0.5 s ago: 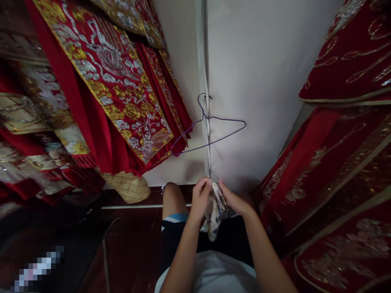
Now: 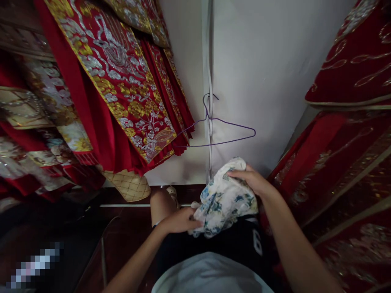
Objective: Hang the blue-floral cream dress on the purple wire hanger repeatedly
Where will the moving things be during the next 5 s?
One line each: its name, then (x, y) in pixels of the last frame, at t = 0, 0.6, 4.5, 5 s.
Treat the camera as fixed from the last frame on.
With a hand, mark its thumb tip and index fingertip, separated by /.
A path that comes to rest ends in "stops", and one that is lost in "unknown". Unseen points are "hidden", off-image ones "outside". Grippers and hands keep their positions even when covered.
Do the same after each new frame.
blue-floral cream dress: (224, 201) (195, 188) (178, 206) (205, 168)
purple wire hanger: (212, 130) (212, 130) hidden (216, 122)
left hand: (201, 222)/(197, 223) (169, 183)/(169, 184) unknown
right hand: (225, 176)/(224, 174) (215, 150)/(213, 147) (247, 162)/(246, 166) (259, 131)/(259, 133)

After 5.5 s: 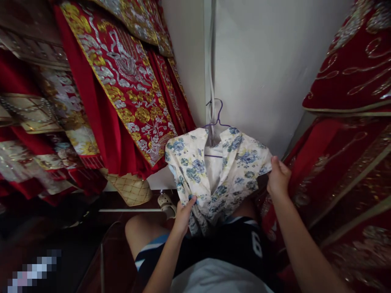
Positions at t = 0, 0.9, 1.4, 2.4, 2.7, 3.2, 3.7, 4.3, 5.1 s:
blue-floral cream dress: (214, 177) (206, 171) (210, 169) (215, 174) (214, 178) (209, 175) (216, 181) (209, 210) (227, 203)
left hand: (195, 197)/(194, 191) (201, 203)/(193, 194) (217, 202)/(218, 206) (215, 142)/(216, 143) (214, 136)/(213, 142) unknown

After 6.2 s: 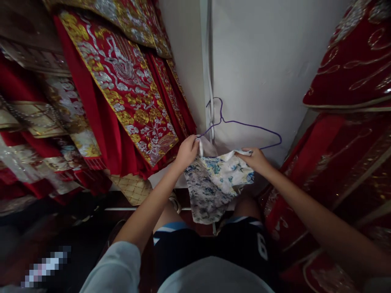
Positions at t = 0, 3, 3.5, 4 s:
blue-floral cream dress: (215, 183) hidden hidden (209, 173)
purple wire hanger: (229, 133) hidden hidden (214, 127)
right hand: (233, 153)/(238, 158) (234, 211)/(220, 208) (225, 195)/(217, 198) (223, 185)/(228, 192)

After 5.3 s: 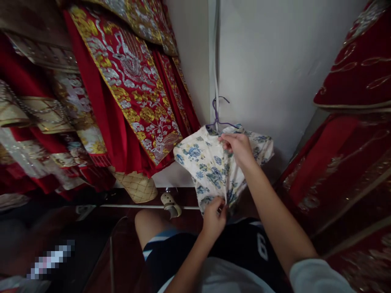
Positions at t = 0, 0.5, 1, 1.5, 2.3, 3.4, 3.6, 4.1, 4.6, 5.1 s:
blue-floral cream dress: (219, 167) (219, 174) (210, 169) (221, 173) (224, 196) (223, 185) (208, 182) (213, 175) (215, 184) (218, 181)
purple wire hanger: (219, 125) (219, 125) (219, 125) (219, 125) (219, 125) (219, 125) (219, 125) (225, 134) (229, 136) (222, 133)
left hand: (225, 206)/(226, 210) (221, 144)/(222, 148) (167, 140)/(168, 144) (192, 175)/(192, 176) (223, 183)/(226, 183) (193, 181)/(191, 178) (183, 167)/(182, 174) (187, 157)/(185, 167) (191, 153)/(186, 160) (195, 139)/(195, 136)
right hand: (220, 135)/(219, 141) (224, 145)/(221, 151) (221, 178)/(221, 185) (234, 182)/(236, 193) (227, 192)/(228, 178) (243, 144)/(247, 137) (223, 143)/(221, 143) (236, 154)/(234, 157) (236, 158)/(234, 160) (256, 146)/(261, 131)

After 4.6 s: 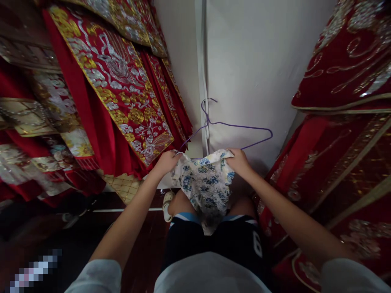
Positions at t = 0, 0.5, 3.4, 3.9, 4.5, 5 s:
blue-floral cream dress: (206, 183) (209, 180) (206, 165) (209, 173) (203, 174) (205, 169)
purple wire hanger: (219, 136) (212, 133) (206, 131) stops
left hand: (183, 153)/(178, 161) (186, 139)/(187, 136) (181, 179)/(185, 174) (191, 191)/(187, 185) (198, 199)/(197, 196) (211, 195)/(211, 191)
right hand: (227, 158)/(225, 160) (245, 145)/(250, 132) (252, 130)/(251, 136) (259, 149)/(257, 151) (212, 183)/(215, 192) (212, 191)/(213, 199)

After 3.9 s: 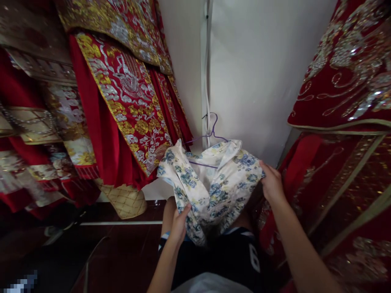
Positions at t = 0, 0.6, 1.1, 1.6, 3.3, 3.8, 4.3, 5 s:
blue-floral cream dress: (210, 186) (204, 186) (207, 181) (204, 182) (214, 185) (217, 199) (220, 237) (227, 205)
left hand: (191, 204)/(187, 197) (199, 212)/(196, 209) (212, 209)/(212, 205) (212, 214)/(214, 214) unknown
right hand: (259, 163)/(257, 164) (213, 196)/(216, 206) (214, 204)/(214, 213) (215, 157)/(216, 162) (219, 196)/(221, 203) (219, 202)/(221, 208) (224, 195)/(211, 205) (241, 178)/(241, 174)

